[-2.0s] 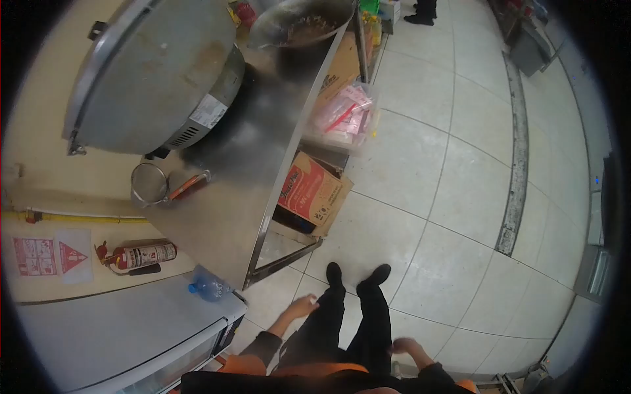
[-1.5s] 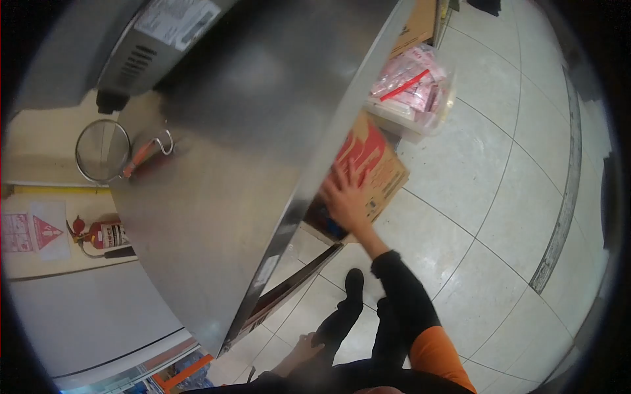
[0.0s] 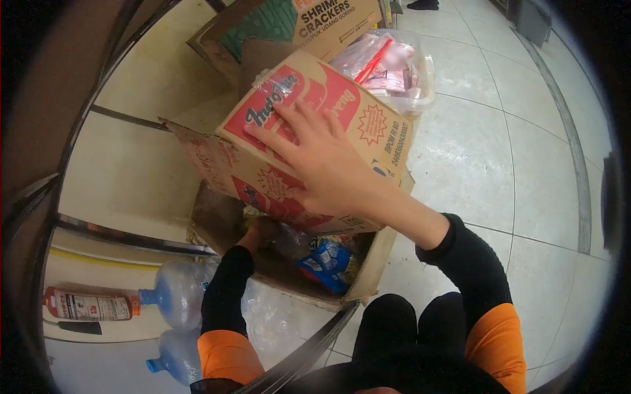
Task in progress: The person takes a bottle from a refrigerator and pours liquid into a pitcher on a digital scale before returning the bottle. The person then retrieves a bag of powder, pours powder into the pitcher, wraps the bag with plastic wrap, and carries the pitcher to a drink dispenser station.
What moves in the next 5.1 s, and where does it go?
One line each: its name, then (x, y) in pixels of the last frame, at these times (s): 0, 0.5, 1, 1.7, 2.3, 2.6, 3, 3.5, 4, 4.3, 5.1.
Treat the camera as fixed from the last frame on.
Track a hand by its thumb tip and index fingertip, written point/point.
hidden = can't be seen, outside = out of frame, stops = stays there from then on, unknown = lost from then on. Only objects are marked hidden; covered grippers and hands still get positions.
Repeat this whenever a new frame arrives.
green and blue Nestea powder bag: (256, 216) (260, 228) (194, 296) hidden hidden hidden hidden hidden hidden hidden hidden
red and brown Indomie cardboard box: (306, 141) (308, 144) (314, 136) (325, 162) stops
left hand: (275, 229)/(276, 223) (261, 229)/(266, 222) (173, 317)/(165, 306) unknown
right hand: (297, 180)/(258, 126) (292, 166)/(256, 117) (288, 195)/(242, 134) unknown

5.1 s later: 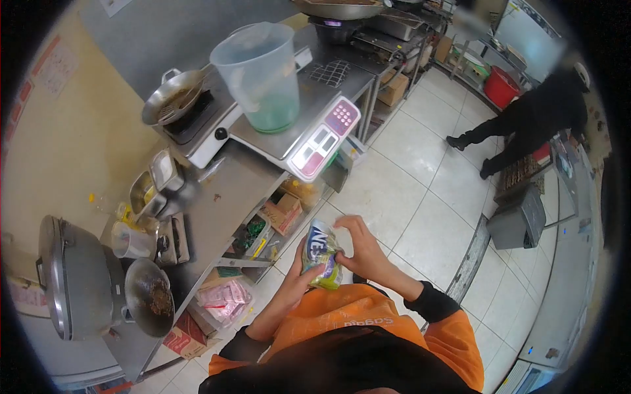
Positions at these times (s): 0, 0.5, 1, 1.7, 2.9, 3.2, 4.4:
green and blue Nestea powder bag: (323, 256) (335, 280) (360, 283) (346, 273) (358, 267) (352, 242) (220, 272)
clear plastic wrap: hidden hidden (364, 273) (371, 267) (372, 268) (359, 255) (247, 236)
left hand: (323, 267)/(309, 239) (340, 288)/(335, 246) (367, 303)/(365, 259) (348, 291)/(350, 264) (351, 274)/(345, 249) (346, 261)/(349, 246) (233, 290)/(217, 277)
right hand: (340, 248)/(337, 231) (353, 267)/(341, 248) (372, 258)/(368, 265) (371, 253)/(382, 253) (372, 241)/(367, 245) (370, 253)/(371, 256) (220, 233)/(219, 226)

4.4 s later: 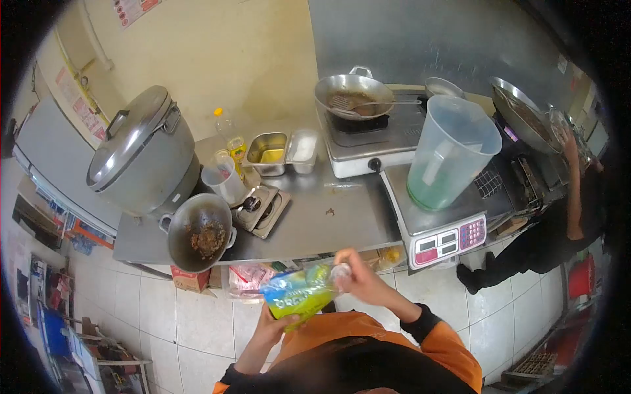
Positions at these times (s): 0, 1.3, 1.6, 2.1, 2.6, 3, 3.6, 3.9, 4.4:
green and blue Nestea powder bag: (299, 293) (265, 249) (245, 253) (283, 241) (332, 230) (384, 284) (447, 379) outside (466, 378)
clear plastic wrap: (338, 275) (324, 214) (359, 192) (349, 202) (354, 204) stops
left hand: (298, 317)/(291, 292) (263, 264)/(262, 253) (252, 269)/(241, 256) (273, 263)/(271, 250) (311, 245)/(314, 217) (362, 292)/(370, 265) (423, 384)/(437, 367) outside/(440, 385) (440, 386)/(452, 368)
right hand: (336, 274)/(339, 267) (337, 194)/(333, 198) (362, 184)/(360, 184) (347, 204)/(344, 186) (348, 248)/(347, 236) (406, 299)/(407, 280) (472, 382)/(470, 379) outside outside/(427, 391)

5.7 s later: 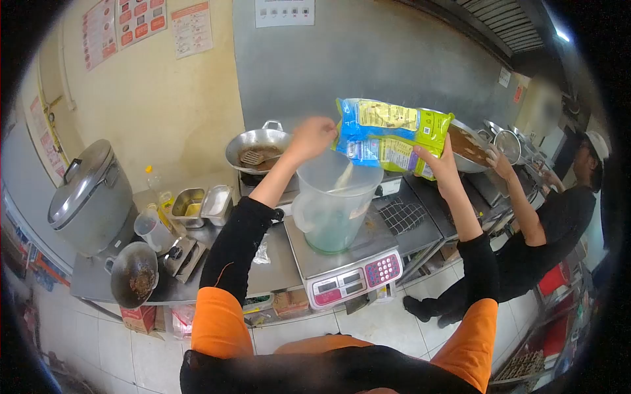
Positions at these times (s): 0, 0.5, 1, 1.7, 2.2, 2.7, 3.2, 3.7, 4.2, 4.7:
green and blue Nestea powder bag: (392, 137) (393, 134) (390, 131) (385, 136) (383, 138) (387, 147) (392, 147) (390, 144) (400, 142) (401, 149)
left hand: (336, 134)/(333, 131) (329, 130)/(328, 124) (320, 133)/(317, 126) (320, 135)/(318, 129) (324, 135)/(323, 128) (299, 163)/(294, 147) (250, 267)/(246, 267) (272, 341)/(283, 350) (288, 366)/(292, 368) (277, 376)/(277, 370)
right hand: (418, 147)/(429, 129) (417, 142)/(428, 126) (415, 139)/(424, 124) (410, 143)/(420, 125) (407, 144)/(418, 122) (413, 156)/(410, 157) (418, 160)/(408, 162) (418, 155)/(413, 157) (427, 156)/(422, 159) (429, 161)/(422, 163)

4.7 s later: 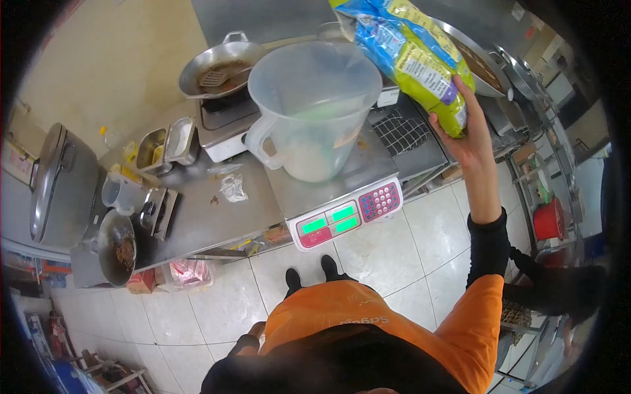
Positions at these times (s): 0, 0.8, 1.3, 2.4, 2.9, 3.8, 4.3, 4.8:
green and blue Nestea powder bag: (412, 54) (408, 58) (408, 57) (393, 36) (393, 32) (396, 30) (385, 38) (390, 32)
left hand: (273, 324)/(273, 316) (388, 248)/(390, 220) (389, 220)/(393, 198) (250, 98)/(254, 99) (259, 78)/(259, 74) (256, 90)/(255, 81) (253, 95)/(253, 84) (255, 102)/(253, 91)
right hand: (457, 79)/(443, 78) (455, 78)/(440, 77) (452, 75)/(436, 75) (433, 51)/(442, 35) (432, 45)/(443, 29) stops

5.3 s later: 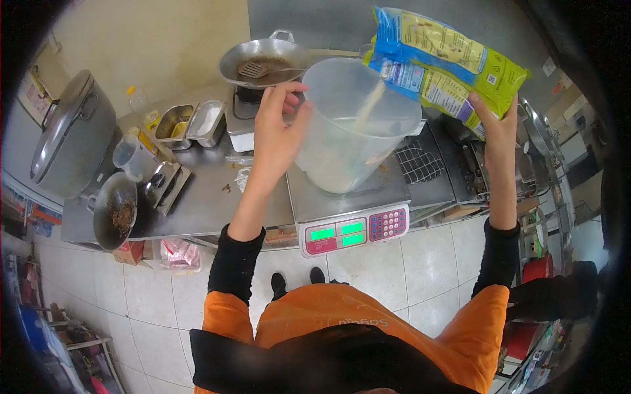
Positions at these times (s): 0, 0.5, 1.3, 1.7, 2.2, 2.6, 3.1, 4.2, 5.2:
green and blue Nestea powder bag: (446, 68) (435, 74) (421, 70) (427, 65) (432, 67) (436, 67) (444, 68) (423, 70) (431, 69)
left hand: (309, 106)/(306, 89) (308, 113)/(305, 96) (308, 122)/(298, 96) (308, 123)/(299, 98) (305, 118)/(295, 95) (303, 116)/(295, 95) (287, 116)/(277, 96) (268, 139)/(255, 115) (273, 146)/(257, 120)
right hand: (472, 95)/(486, 82) (470, 93)/(486, 79) (455, 83)/(468, 67) (460, 79)/(470, 68) (466, 80)/(475, 70) (472, 83)/(479, 76) (477, 91)/(472, 89) (457, 79)/(463, 71) (474, 85)/(472, 84)

